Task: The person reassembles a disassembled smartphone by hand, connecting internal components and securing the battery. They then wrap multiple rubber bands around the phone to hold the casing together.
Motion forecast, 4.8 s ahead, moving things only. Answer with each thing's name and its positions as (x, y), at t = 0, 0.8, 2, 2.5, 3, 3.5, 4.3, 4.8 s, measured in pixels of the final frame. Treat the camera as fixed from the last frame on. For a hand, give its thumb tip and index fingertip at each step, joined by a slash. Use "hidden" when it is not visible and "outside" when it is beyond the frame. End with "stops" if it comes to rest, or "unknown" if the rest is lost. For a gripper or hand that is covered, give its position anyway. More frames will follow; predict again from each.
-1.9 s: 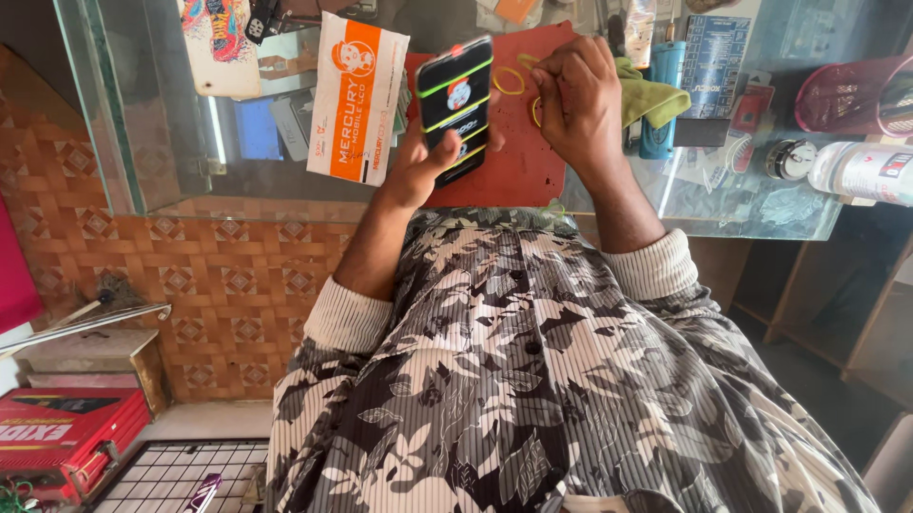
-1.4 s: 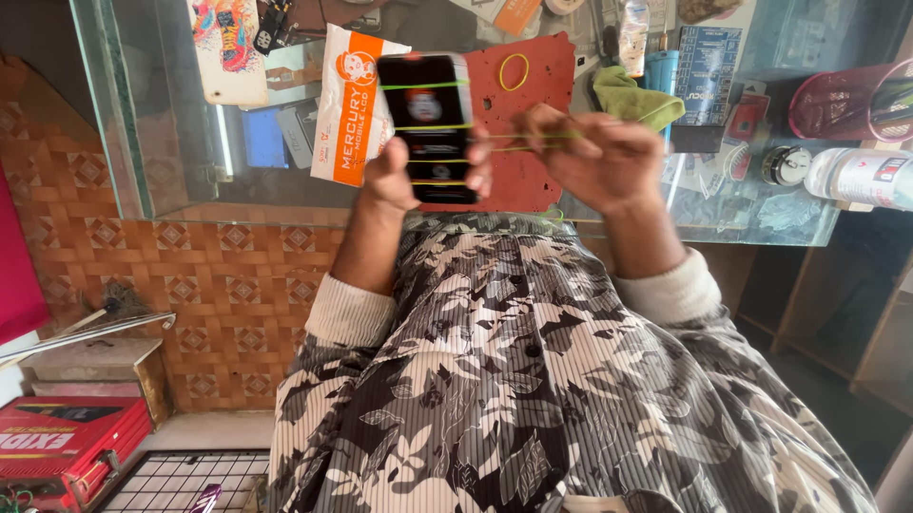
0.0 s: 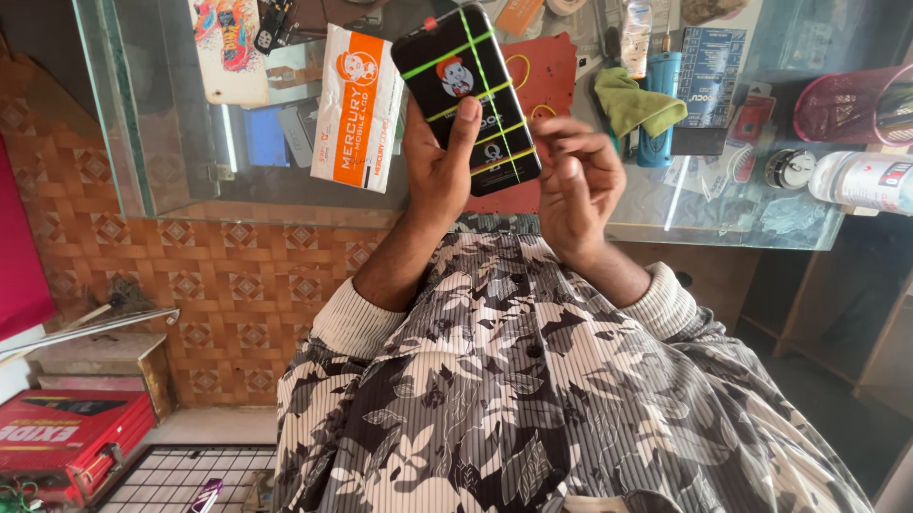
black smartphone: (465, 103) (470, 122) (434, 133) (399, 157) (414, 175) (447, 185) (464, 88) (491, 137)
green rubber band: (489, 94) (496, 111) (445, 120) (410, 149) (425, 177) (461, 188) (455, 108) (482, 116)
yellow rubber band: (516, 70) (516, 70) (516, 70) (478, 59) (461, 161) (508, 133) (545, 112) (546, 108)
left hand: (468, 108)/(461, 79) (380, 71)/(481, 45) (353, 122)/(444, 86) (365, 140)/(418, 110) (371, 166)/(443, 150) (385, 146)/(489, 146) (375, 94)/(424, 49) (509, 125)/(488, 100)
right hand: (566, 157)/(564, 145) (505, 194)/(504, 172) (485, 188)/(478, 176) (500, 64)/(501, 62) (542, 137)/(533, 170) (542, 169)/(540, 142) (532, 121)/(541, 123) (512, 187)/(536, 72)

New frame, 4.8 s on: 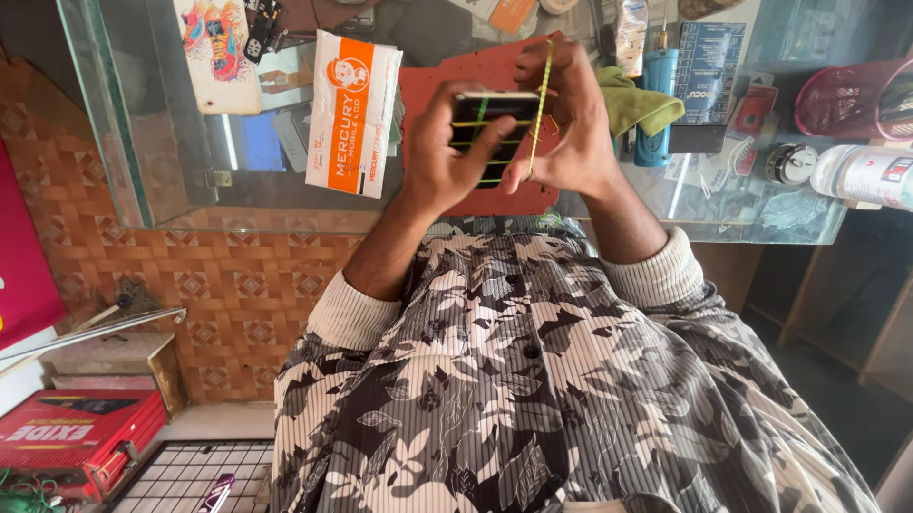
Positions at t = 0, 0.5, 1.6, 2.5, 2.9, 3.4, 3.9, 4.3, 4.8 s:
black smartphone: (488, 135) (456, 106) (461, 107) (461, 107) (457, 109) (464, 114) (462, 127) (464, 133) (468, 136)
green rubber band: (479, 114) (436, 100) (445, 118) (441, 117) (433, 120) (439, 127) (450, 152) (437, 129) (444, 129)
yellow rubber band: (541, 108) (468, 100) (460, 106) (455, 111) (450, 112) (460, 117) (464, 125) (470, 134) (467, 144)
green rubber band: hidden hidden hidden hidden hidden hidden (548, 217) (601, 157) (524, 136)
left hand: (506, 123)/(485, 98) (457, 78)/(436, 59) (348, 52)/(466, 38) (367, 46)/(458, 35) (363, 51)/(458, 31) (389, 58)/(442, 56) (453, 108)/(461, 72) (482, 105)/(473, 78) (487, 106)/(479, 82)
right hand: (510, 185)/(533, 69) (484, 153)/(494, 133) (511, 187)/(524, 109) (481, 195)/(518, 99) (494, 192)/(513, 99) (511, 185)/(530, 111) (555, 224)/(561, 220) (578, 132)/(592, 136) (512, 118)/(523, 116)

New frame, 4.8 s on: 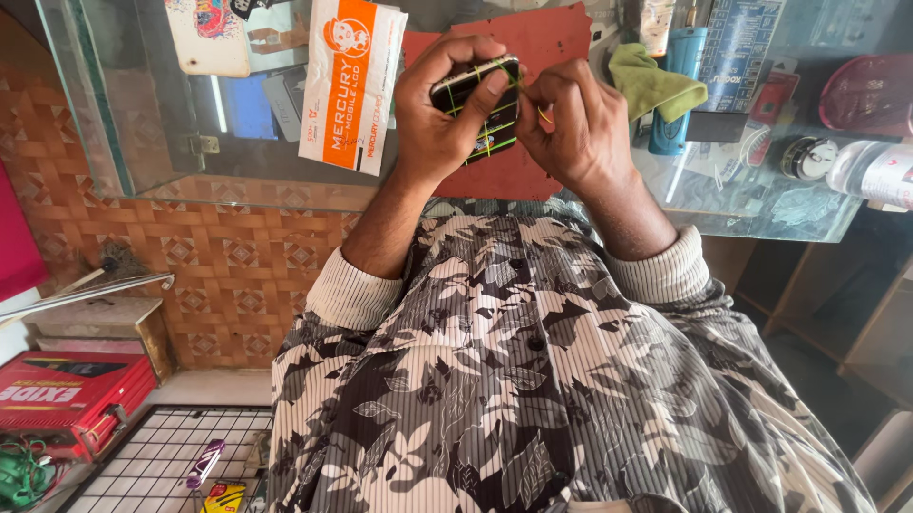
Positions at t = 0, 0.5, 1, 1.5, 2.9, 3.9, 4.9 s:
black smartphone: (478, 108) (437, 64) (466, 70) (476, 82) (477, 86) (517, 78) (514, 77)
green rubber band: (452, 100) (423, 88) (447, 93) (449, 93) (453, 100) hidden hidden
yellow rubber band: (482, 121) (437, 67) (466, 72) (476, 82) (478, 89) (512, 78) (511, 79)
green rubber band: (539, 111) (516, 118) (489, 63) (501, 71) (502, 75) hidden hidden
left hand: (500, 76)/(493, 48) outside (376, 9)/outside outside (357, 20)/outside (490, 84)/(494, 39) outside
right hand: (526, 90)/(540, 88) (539, 131)/(553, 126) (536, 135)/(543, 88) (522, 175)/(555, 115) (540, 170)/(550, 118) (558, 80)/(606, 13) (510, 144)/(558, 67)

